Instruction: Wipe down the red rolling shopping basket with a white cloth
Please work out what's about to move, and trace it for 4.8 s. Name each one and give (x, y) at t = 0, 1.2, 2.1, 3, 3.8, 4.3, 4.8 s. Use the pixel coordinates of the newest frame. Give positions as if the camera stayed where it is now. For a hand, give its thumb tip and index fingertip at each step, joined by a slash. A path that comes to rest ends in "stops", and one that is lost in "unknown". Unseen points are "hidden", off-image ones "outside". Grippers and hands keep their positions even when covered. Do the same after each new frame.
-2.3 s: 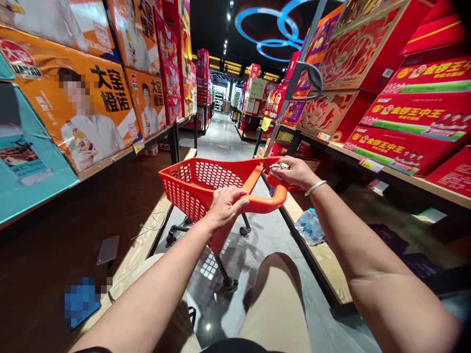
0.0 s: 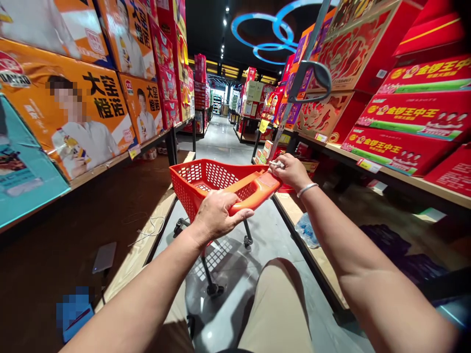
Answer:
red rolling shopping basket: (217, 188) (220, 205) (219, 201) (217, 201) (215, 199) stops
white cloth: (277, 165) (219, 198) (244, 188) (250, 191) (265, 191) (259, 192) (260, 186)
left hand: (253, 210)/(240, 209) (207, 184)/(202, 204) (217, 193)/(220, 175) (217, 196)/(210, 181) (243, 206)/(242, 192) (233, 208)/(231, 192) (224, 212)/(218, 200)
right hand: (269, 168)/(271, 167) (213, 215)/(206, 216) (240, 196)/(236, 187) (250, 199)/(244, 198) (263, 197)/(263, 188) (256, 196)/(256, 193) (259, 185)/(257, 184)

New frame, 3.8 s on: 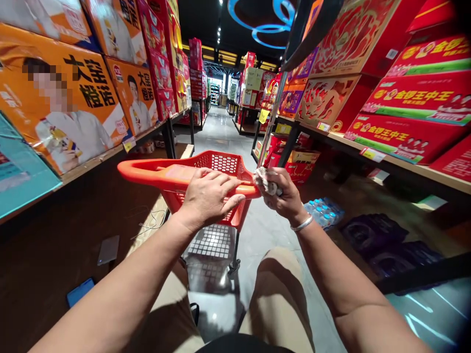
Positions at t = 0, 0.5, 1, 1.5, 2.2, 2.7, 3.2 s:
red rolling shopping basket: (213, 191) (213, 189) (211, 191) (212, 196) (215, 198) (218, 189) (223, 194)
white cloth: (265, 181) (259, 183) (260, 177) (223, 162) (233, 175) (236, 202) (245, 200)
left hand: (242, 197)/(242, 183) (233, 200)/(230, 184) (223, 204)/(217, 192) (217, 214)/(210, 197) (214, 213)/(208, 195) (211, 207)/(208, 193) (231, 208)/(228, 196)
right hand: (264, 188)/(263, 178) (256, 187)/(256, 184) (259, 176)/(257, 175) (219, 173)/(220, 169) (238, 185)/(233, 176) (231, 218)/(229, 207) (242, 203)/(242, 196)

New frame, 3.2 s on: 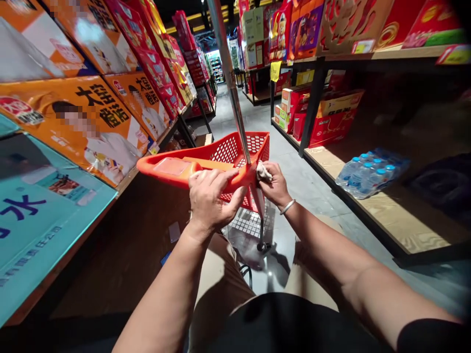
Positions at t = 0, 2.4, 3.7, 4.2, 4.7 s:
red rolling shopping basket: (232, 172) (232, 164) hidden hidden (241, 178)
white cloth: (263, 173) hidden (247, 170) (246, 175) (253, 190)
left hand: (243, 184)/(238, 173) (188, 154)/(186, 155) unknown

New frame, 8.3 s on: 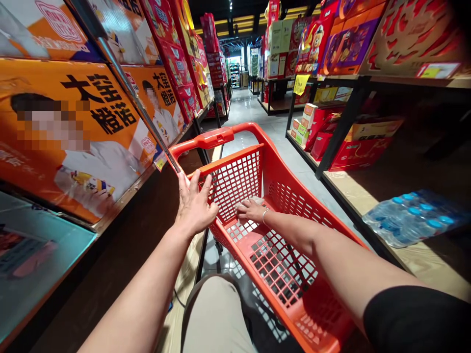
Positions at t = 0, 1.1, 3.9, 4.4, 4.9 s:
red rolling shopping basket: (265, 230) (262, 227) (258, 226) stops
white cloth: (241, 212) (248, 185) hidden (242, 228) (249, 248)
left hand: (214, 205)/(209, 177) (201, 183)/(200, 167) (238, 218)/(238, 197) (235, 221)/(240, 201) (235, 219)/(240, 201)
right hand: (242, 217)/(238, 217) (255, 190)/(247, 185) unknown

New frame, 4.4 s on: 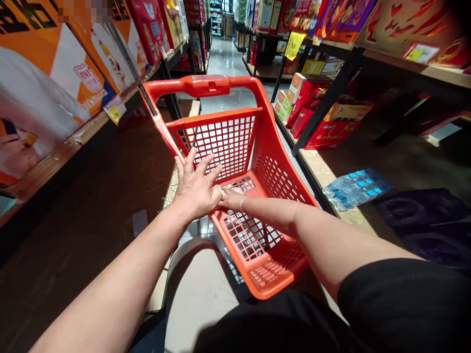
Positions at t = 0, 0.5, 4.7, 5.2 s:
white cloth: (222, 198) (228, 215) (208, 214) (219, 189)
left hand: (217, 189)/(223, 169) (218, 187)/(223, 169) (186, 147)/(159, 116) (188, 149)/(160, 118)
right hand: (226, 207)/(217, 203) (235, 232)/(222, 227) (219, 241)/(200, 213) (216, 211)/(210, 197)

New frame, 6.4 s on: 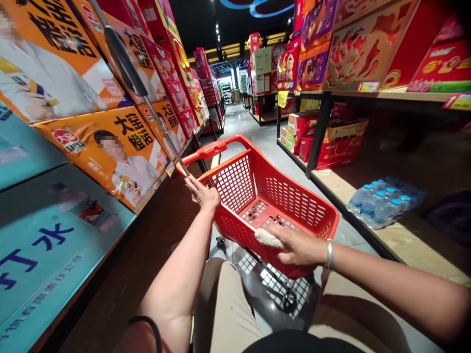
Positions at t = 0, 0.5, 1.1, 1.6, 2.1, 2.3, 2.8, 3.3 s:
red rolling shopping basket: (261, 208) (251, 197) (242, 198) (233, 198) (238, 197) (239, 199) (237, 207) (236, 206)
white cloth: (268, 238) (301, 188) (269, 185) (246, 189) (247, 192) (249, 195) (238, 197) (255, 183)
left hand: (212, 191)/(190, 177) (206, 194)/(195, 185) (222, 206)/(214, 194) (218, 213)/(209, 201) (217, 215)/(209, 201) (218, 216)/(209, 201) (217, 224)/(207, 210) (216, 223)/(207, 209)
right hand: (283, 257)/(262, 240) (298, 196)/(297, 189) (266, 190)/(260, 177) (250, 205)/(241, 190) (250, 195)/(245, 180) (252, 194)/(245, 194) (249, 217)/(240, 199) (253, 199)/(250, 179)

